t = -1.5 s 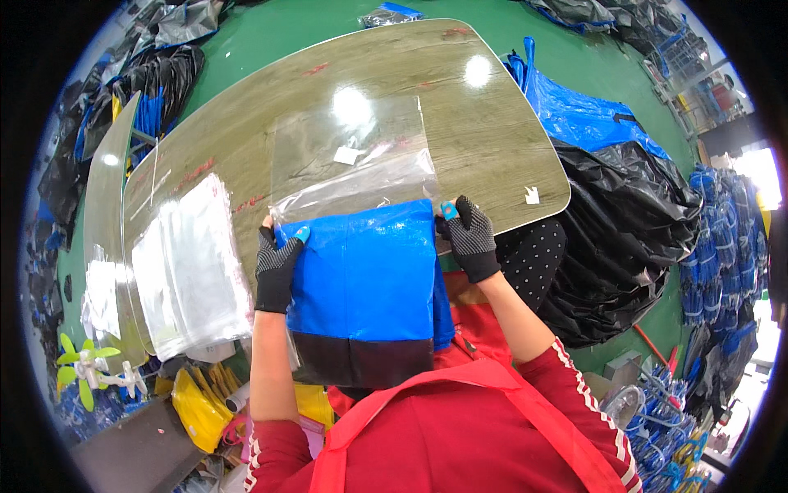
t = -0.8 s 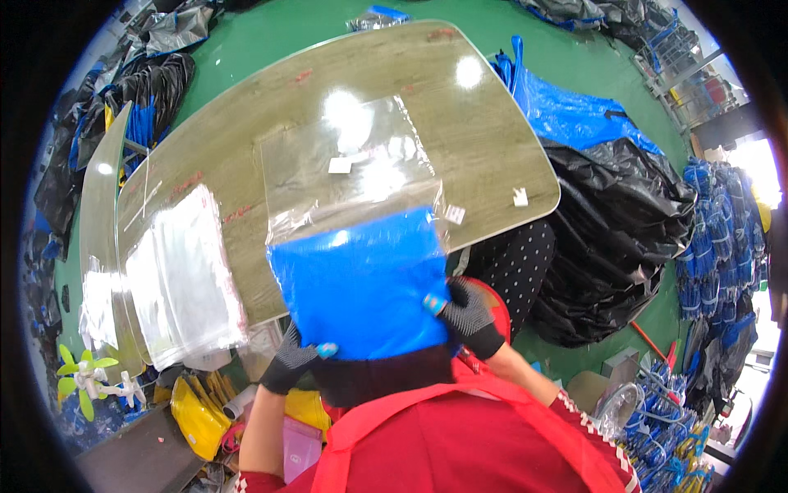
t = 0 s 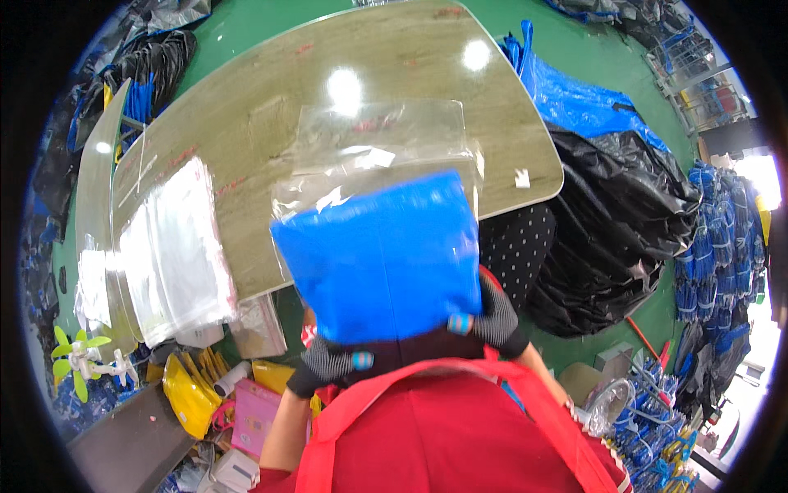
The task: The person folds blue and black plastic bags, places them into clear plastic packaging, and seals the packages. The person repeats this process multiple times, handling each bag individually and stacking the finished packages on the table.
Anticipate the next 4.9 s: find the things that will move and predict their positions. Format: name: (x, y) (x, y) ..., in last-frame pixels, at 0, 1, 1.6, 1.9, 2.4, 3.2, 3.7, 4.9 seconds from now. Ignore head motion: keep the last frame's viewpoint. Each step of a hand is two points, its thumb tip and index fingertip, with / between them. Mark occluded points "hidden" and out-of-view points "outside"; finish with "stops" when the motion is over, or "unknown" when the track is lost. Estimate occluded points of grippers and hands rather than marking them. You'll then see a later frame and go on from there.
blue and black plastic bag: (388, 281) (396, 287) (400, 289) (379, 292) (390, 293) (388, 284) (379, 285) (389, 189)
clear plastic packaging bag: (379, 166) (396, 192) (398, 209) (379, 220) (394, 235) (382, 249) (378, 276) (390, 182)
left hand: (360, 341)/(347, 304) (332, 259)/(334, 242) (343, 295)/(343, 268) (321, 292)/(325, 267) (316, 291)/(327, 266) (309, 289)/(314, 268) (341, 344)/(344, 315) (223, 173)/(243, 136)
right hand: (452, 315)/(454, 273) (454, 267)/(457, 236) (466, 298)/(453, 272) (442, 296)/(437, 262) (447, 297)/(449, 254) (434, 287)/(426, 256) (438, 331)/(432, 282) (498, 119)/(492, 113)

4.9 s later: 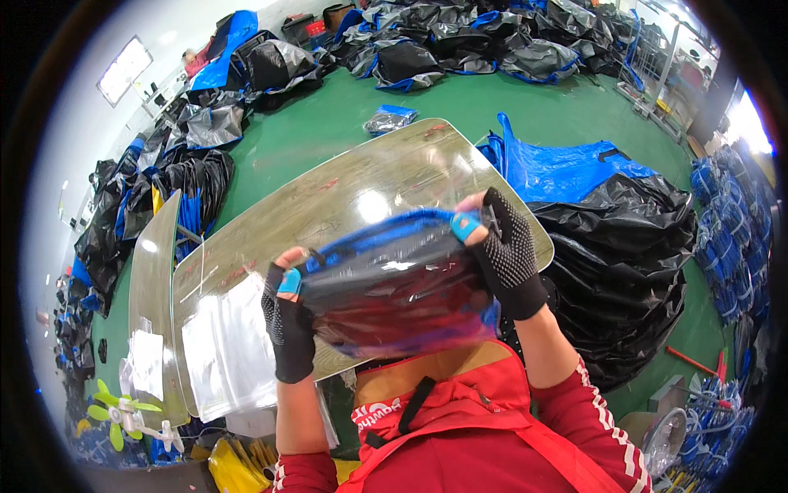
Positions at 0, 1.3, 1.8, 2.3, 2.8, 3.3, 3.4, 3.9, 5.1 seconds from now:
blue and black plastic bag: (400, 286) (420, 343) (404, 353) (426, 338) (429, 330) stops
clear plastic packaging bag: (400, 281) (415, 326) (402, 329) (422, 321) (424, 314) (425, 311) stops
thin adhesive backing strip: hidden hidden (347, 251) (392, 233) (398, 227) (400, 222) stops
left hand: (293, 280)/(302, 257) (297, 284)/(323, 275) (369, 320)/(347, 300) (430, 257)/(431, 246) (450, 232)/(456, 224) (445, 237)/(447, 226) (440, 232)/(442, 222) (447, 237)/(450, 225) (451, 230)/(453, 215)
right hand: (460, 224)/(460, 220) (456, 221)/(459, 214) (382, 312)/(370, 285) (459, 237)/(464, 231) (460, 228)/(457, 229) stops

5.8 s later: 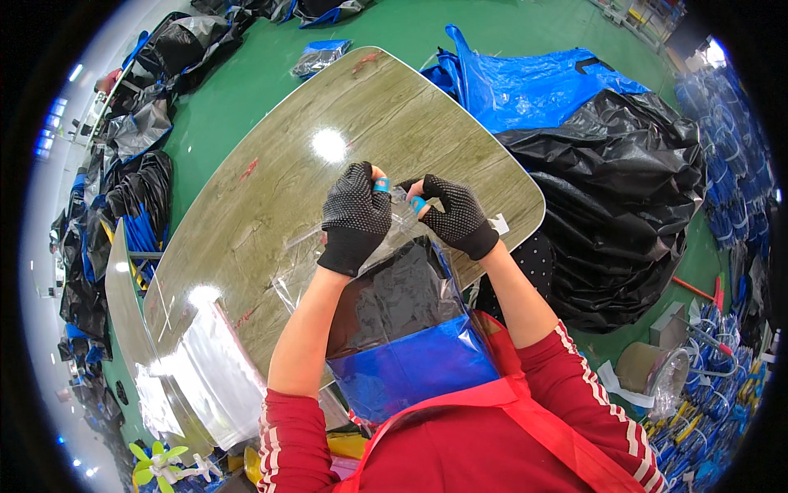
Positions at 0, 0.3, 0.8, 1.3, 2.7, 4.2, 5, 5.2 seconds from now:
blue and black plastic bag: (400, 334) (398, 334) (399, 335) (394, 334) (399, 338) hidden (322, 53) (322, 53)
clear plastic packaging bag: (390, 314) (388, 315) (391, 315) (386, 319) (396, 331) hidden (322, 53) (322, 53)
blue and black plastic bag: (585, 127) (585, 127) (585, 127) (585, 127) (585, 127) (488, 220) (377, 270) (378, 264)
thin adhesive backing strip: (315, 233) (311, 234) (335, 216) hidden (168, 328) stops
left hand: (379, 181)/(377, 179) (388, 207)/(388, 189) (320, 182)/(313, 180) (189, 329)/(180, 313) (339, 343)/(314, 325) (284, 307)/(290, 302) (273, 286)/(243, 260) (360, 280)/(340, 237)
right hand: (414, 206)/(413, 197) (413, 203)/(412, 194) (416, 195)/(418, 191) (416, 184)/(412, 185) (482, 256)/(474, 224) (652, 212)/(664, 210) (504, 123)/(525, 94) (493, 94)/(497, 87)

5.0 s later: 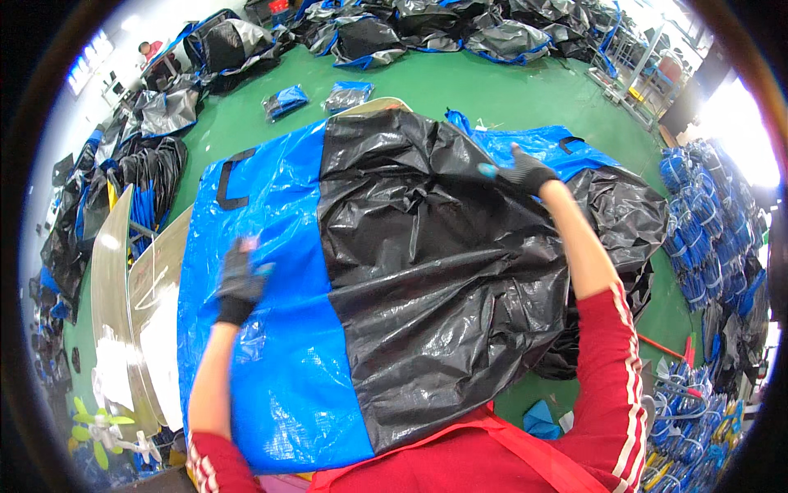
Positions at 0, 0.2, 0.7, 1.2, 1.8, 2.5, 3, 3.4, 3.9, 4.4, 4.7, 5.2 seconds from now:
blue and black plastic bag: (363, 283) (367, 276) (351, 271) (364, 286) (358, 287) (397, 270) (361, 246) (370, 237) (359, 253) (369, 264) (359, 273) (329, 282)
left hand: (269, 277)/(250, 245) (348, 287)/(340, 246) (438, 319)/(448, 275) (398, 247)/(406, 215) (251, 312)/(238, 292) (389, 270)/(382, 225) (418, 232)/(416, 184) (427, 263)/(434, 225) (426, 254)/(434, 220) (425, 281)/(440, 265) (350, 287)/(353, 271) (199, 338)/(197, 334)
right hand: (488, 174)/(509, 155) (484, 151)/(488, 147) (419, 110)/(435, 90) (447, 308)/(439, 296) (450, 329)/(433, 323) (567, 246)/(568, 223) (499, 183)/(496, 160) (500, 177)/(506, 161) (450, 280)/(441, 259) (442, 233)/(453, 226) (419, 227)/(430, 223) (436, 206)/(445, 204)

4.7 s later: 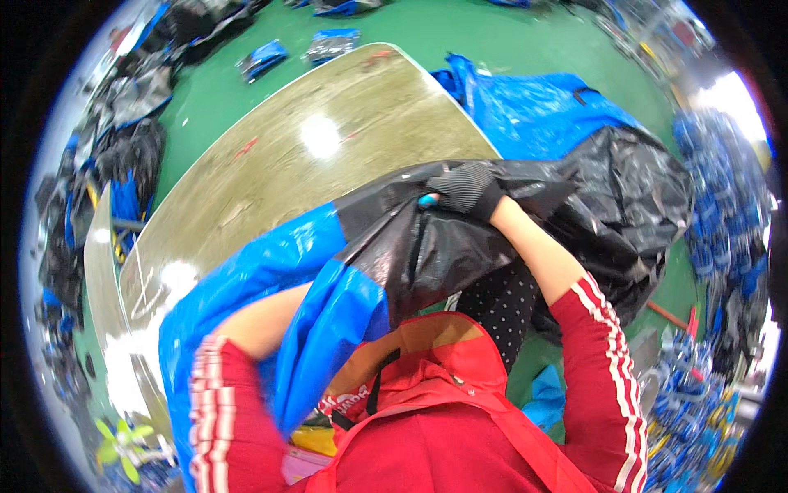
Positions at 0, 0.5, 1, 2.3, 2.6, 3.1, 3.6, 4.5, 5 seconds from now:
blue and black plastic bag: (357, 253) (318, 271) (347, 272) (358, 267) (308, 295) (317, 290) (300, 292) (361, 258) (363, 265)
left hand: (349, 275)/(350, 255) (195, 348)/(192, 343) (201, 344)/(192, 345) (466, 266)/(444, 217) (385, 352)/(386, 321) (219, 319)/(185, 317) (184, 333)/(192, 317) (399, 219)/(384, 172) (292, 271)/(272, 248)
right hand: (424, 197)/(436, 190) (443, 170)/(453, 165) (453, 185)/(468, 180) (481, 239)/(501, 196) (368, 315)/(339, 263) (295, 288)/(290, 244) (288, 320)/(280, 299) (364, 340)/(357, 325) (370, 258)/(365, 217)

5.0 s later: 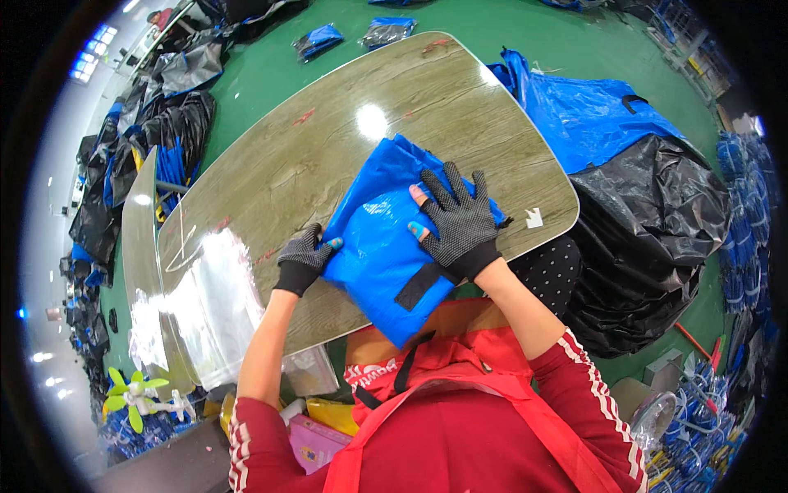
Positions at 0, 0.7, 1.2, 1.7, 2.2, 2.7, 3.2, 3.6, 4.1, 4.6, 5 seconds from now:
blue and black plastic bag: (409, 237) (429, 169) (411, 221) (442, 242) (451, 262) (443, 260) (362, 332) (361, 332) (366, 331) (367, 329) (374, 330)
clear plastic packaging bag: (215, 308) (215, 308) (221, 323) (269, 276) (279, 273) (281, 273) (258, 269) (272, 250) (297, 228) (328, 229) (340, 217)
left hand: (338, 236)/(321, 213) (371, 244)/(364, 222) (239, 292)/(236, 293) (343, 271)/(334, 266) (333, 269)/(327, 265) (330, 265)/(324, 258) (310, 277)/(308, 271) (308, 296)/(301, 288) (324, 291)/(315, 270) (301, 286)/(300, 272) (308, 273)/(313, 267)
right hand: (417, 230)/(417, 189) (494, 210)/(495, 181) (467, 228)/(461, 200) (496, 227)/(488, 192) (498, 245)/(487, 212) (494, 242)/(485, 211) (423, 302)/(417, 270) (351, 244)/(356, 249) (410, 245)/(411, 244) (427, 285)/(431, 283) (405, 296)/(415, 264)

